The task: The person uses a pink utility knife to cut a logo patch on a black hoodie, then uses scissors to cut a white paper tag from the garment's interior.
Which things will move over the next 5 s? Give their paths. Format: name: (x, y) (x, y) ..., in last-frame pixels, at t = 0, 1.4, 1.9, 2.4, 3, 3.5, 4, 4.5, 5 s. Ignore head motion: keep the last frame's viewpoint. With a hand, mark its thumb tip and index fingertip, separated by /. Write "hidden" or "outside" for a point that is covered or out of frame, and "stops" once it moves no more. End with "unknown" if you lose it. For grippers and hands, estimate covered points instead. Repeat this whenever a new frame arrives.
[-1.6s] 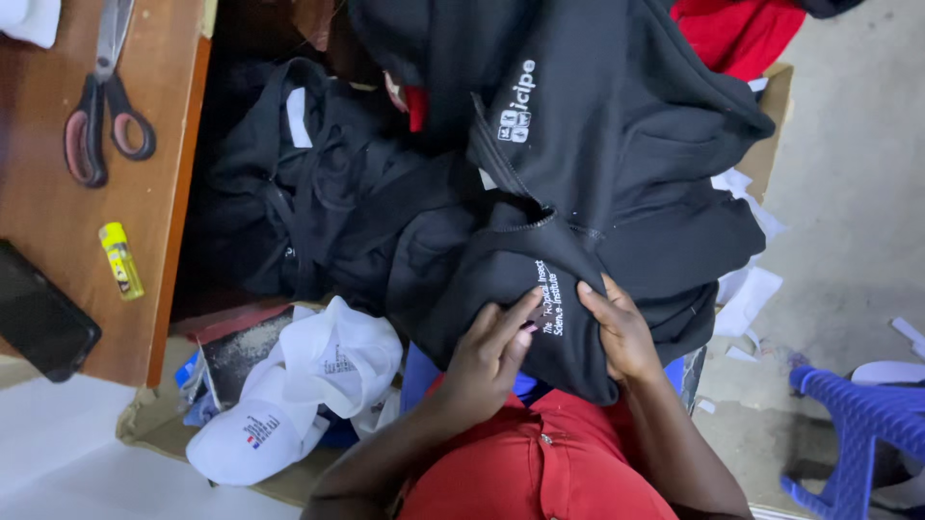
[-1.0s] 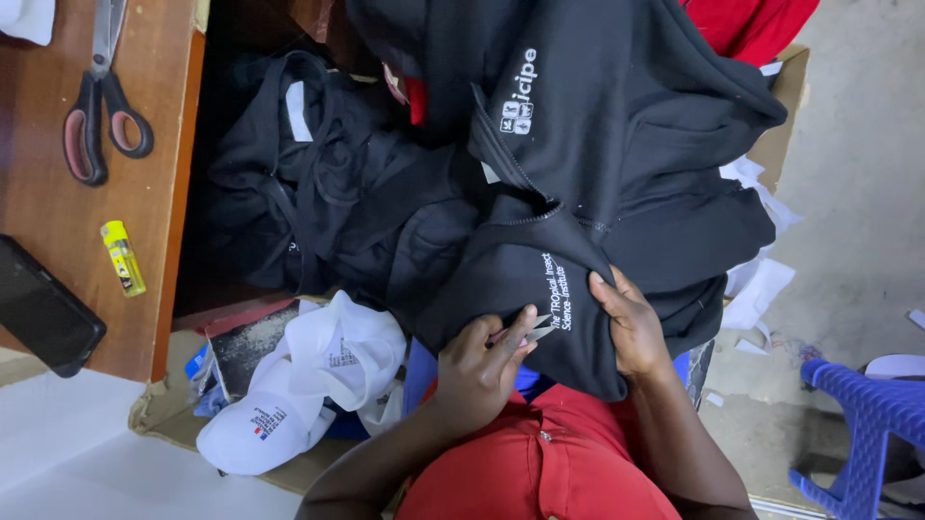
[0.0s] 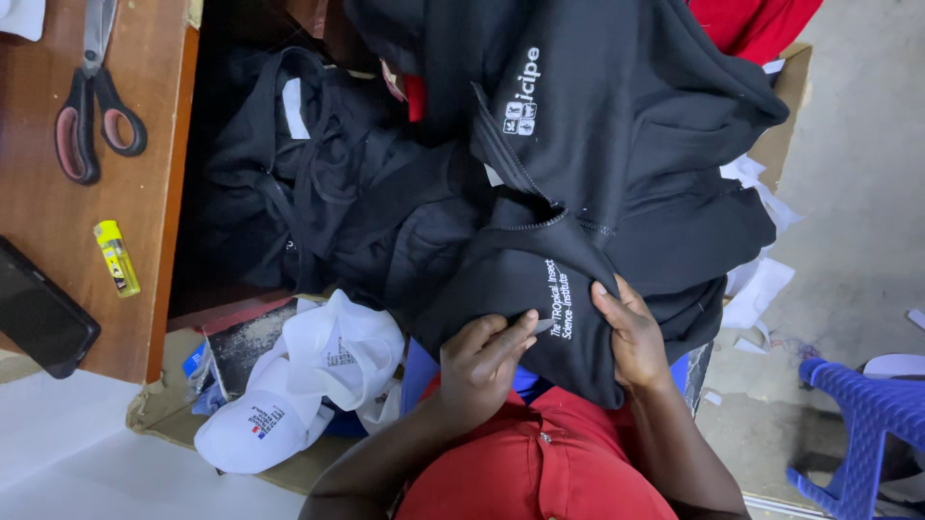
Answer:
black zip hoodie with white icipe logo: (593, 176) (593, 180) (594, 176) (595, 177) (596, 176) (596, 175) (596, 175) (598, 175) (602, 153)
small pink thread snips: (526, 331) (526, 326) (521, 322) (525, 319) (524, 315) (522, 314) (523, 312) (524, 307) (508, 142)
left hand: (531, 334)/(537, 315) (531, 332)/(544, 318) (524, 327)/(530, 305) (535, 322)/(543, 301) (529, 316)/(537, 305) (538, 315)/(541, 287) (530, 316)/(534, 296) (537, 311)/(539, 288) (519, 160)/(531, 103)
right hand: (596, 285)/(585, 271) (569, 313)/(572, 299) (575, 319)/(576, 292) (580, 319)/(578, 288) (578, 325)/(579, 293) (574, 323)/(575, 287) (576, 325)/(577, 288) (577, 330)/(575, 292) (671, 277)/(686, 259)

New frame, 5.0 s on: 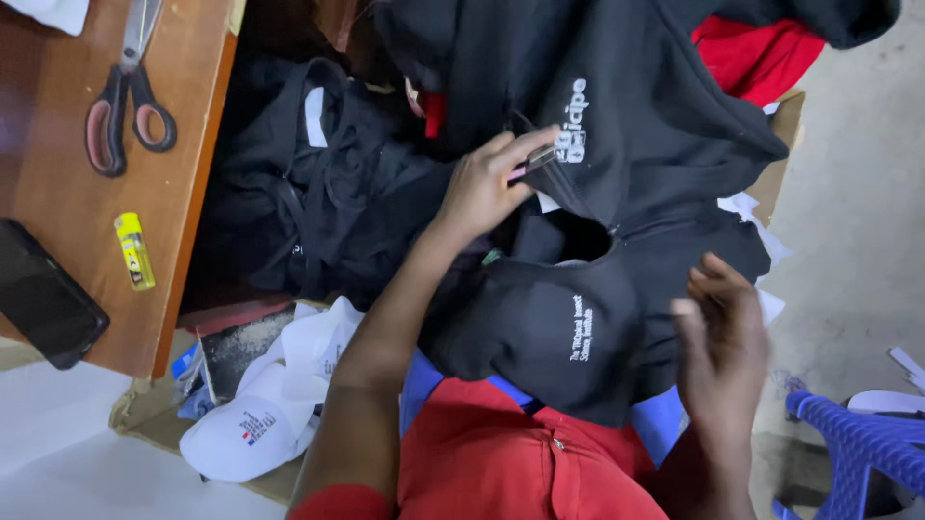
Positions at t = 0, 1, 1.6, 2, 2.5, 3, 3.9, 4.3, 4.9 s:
black zip hoodie with white icipe logo: (619, 181) (611, 230) (610, 219) stops
small pink thread snips: (529, 165) (502, 316) (564, 318) (567, 318) (560, 318) (551, 309) (559, 319) (560, 319) (552, 316)
left hand: (538, 182)/(554, 130) (503, 339)/(519, 287) (572, 331)/(572, 300) (574, 329)/(567, 298) (575, 322)/(576, 298) (558, 316)/(555, 289) (568, 329)/(565, 300) (564, 326)/(565, 299) (557, 318)/(570, 303)
right hand: (682, 302)/(696, 286) (598, 315)/(606, 275) (595, 312)/(602, 283) (606, 319)/(609, 282) (607, 313)/(600, 288) (618, 311)/(608, 278) (621, 313)/(615, 279) (616, 315)/(608, 280) (616, 313)/(605, 281)

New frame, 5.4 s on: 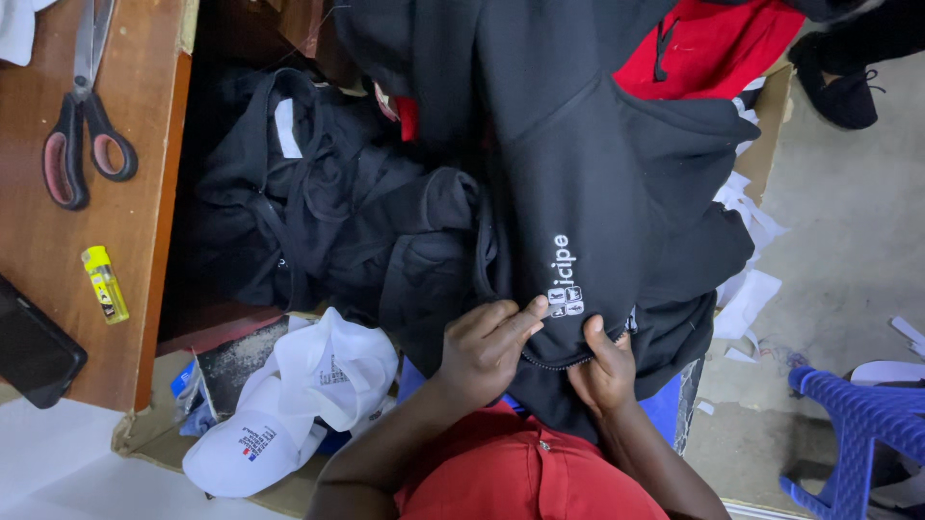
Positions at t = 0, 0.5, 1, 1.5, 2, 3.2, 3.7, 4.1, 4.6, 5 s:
small pink thread snips: (530, 319) (522, 285) (532, 274) (531, 284) (532, 282) (532, 279) (521, 293) stops
left hand: (537, 323)/(547, 304) (527, 297)/(550, 283) (539, 287)/(554, 284) (544, 299)/(563, 291) (538, 297)/(556, 274) (539, 289)/(556, 272) (531, 307)/(546, 281) (531, 310)/(546, 285) (531, 308)/(548, 285) (534, 301)/(548, 289)
right hand: (596, 313)/(591, 279) (596, 313)/(595, 277) (599, 312)/(595, 279) (591, 314)/(596, 277) (599, 316)/(600, 277) (592, 318)/(598, 277) (612, 314)/(609, 275) (615, 312)/(608, 274) stops

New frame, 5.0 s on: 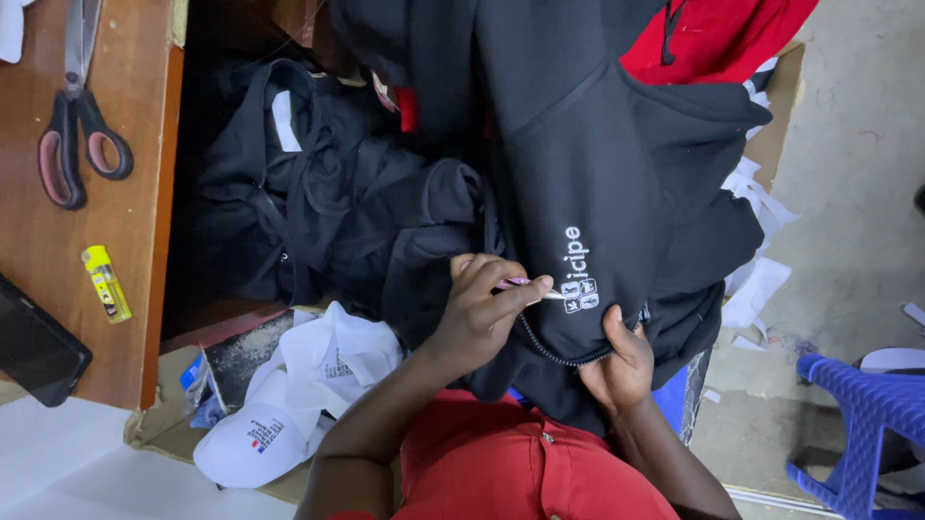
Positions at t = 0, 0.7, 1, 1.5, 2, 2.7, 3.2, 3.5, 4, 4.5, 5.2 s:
small pink thread snips: (528, 287) (539, 300) (540, 299) (544, 301) (541, 291) (535, 282) (544, 275) (539, 275) stops
left hand: (537, 296)/(551, 285) (555, 309)/(560, 282) (555, 309)/(557, 283) (547, 307)/(565, 293) (553, 297)/(560, 276) (545, 300)/(567, 283) (553, 293)/(570, 283) (546, 287)/(563, 281) (551, 293)/(568, 280) (556, 298)/(570, 277) (552, 291)/(568, 273)
right hand: (614, 306)/(606, 270) (596, 316)/(604, 274) (594, 318)/(606, 274) (593, 319)/(603, 276) (591, 321)/(598, 279) (606, 317)/(612, 276) (603, 314)/(607, 273) (601, 315)/(610, 274) (596, 317)/(606, 275) (593, 319)/(603, 279) (588, 320)/(605, 276)

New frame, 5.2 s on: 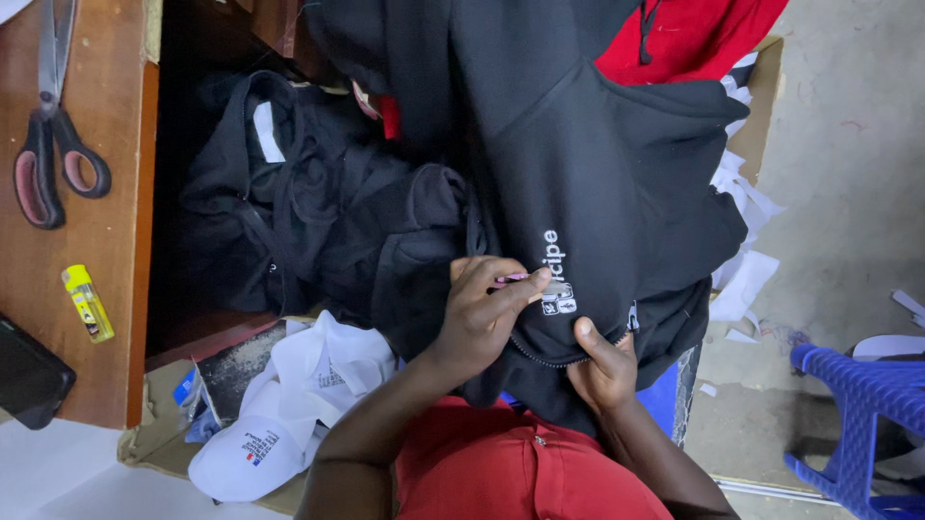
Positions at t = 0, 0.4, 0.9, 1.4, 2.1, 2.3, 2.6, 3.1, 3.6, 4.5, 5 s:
small pink thread snips: (525, 285) (545, 370) (453, 229) (549, 317) (529, 298) (530, 298) (530, 297) (532, 299) (527, 295) (540, 297) (535, 290)
left hand: (537, 293)/(552, 274) (564, 374)/(576, 329) (463, 245)/(458, 221) (556, 322)/(555, 287) (535, 304)/(554, 280) (524, 306)/(559, 288) (535, 307)/(556, 286) (537, 306)/(558, 293) (537, 300)/(559, 288) stops
right hand: (576, 320)/(591, 275) (617, 310)/(600, 282) (620, 309)/(600, 279) (599, 309)/(599, 278) (602, 307)/(604, 275) (603, 309)/(606, 275) (602, 312)/(605, 278) (605, 310)/(606, 276) (599, 309)/(601, 276) (590, 311)/(597, 280) (590, 310)/(599, 281)

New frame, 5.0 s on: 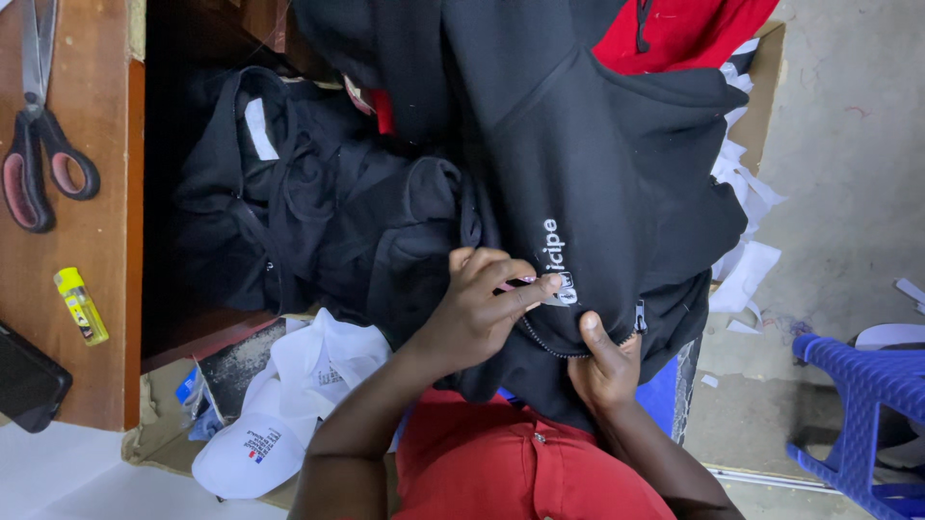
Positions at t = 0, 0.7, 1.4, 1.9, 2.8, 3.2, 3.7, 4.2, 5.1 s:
black zip hoodie with white icipe logo: (581, 202) (578, 203) (579, 204) (575, 206) (575, 203) (577, 202) (574, 204) (573, 207) (572, 244)
small pink thread snips: (529, 287) (521, 285) (511, 286) (513, 281) (509, 272) (509, 269) (508, 269) (506, 269) (516, 336)
left hand: (537, 299)/(558, 285) (532, 295)/(552, 283) (527, 306)/(535, 271) (523, 291)/(533, 261) (521, 281)/(535, 263) (518, 280)/(527, 250) (521, 281)/(530, 251) (517, 279)/(523, 256) (527, 346)/(539, 315)
right hand: (584, 307)/(594, 278) (581, 312)/(592, 281) (580, 338)/(568, 264) (572, 336)/(553, 277) (578, 330)/(563, 272) (585, 331)/(558, 265) (580, 335)/(550, 270) (580, 338)/(547, 273) (619, 316)/(618, 282)

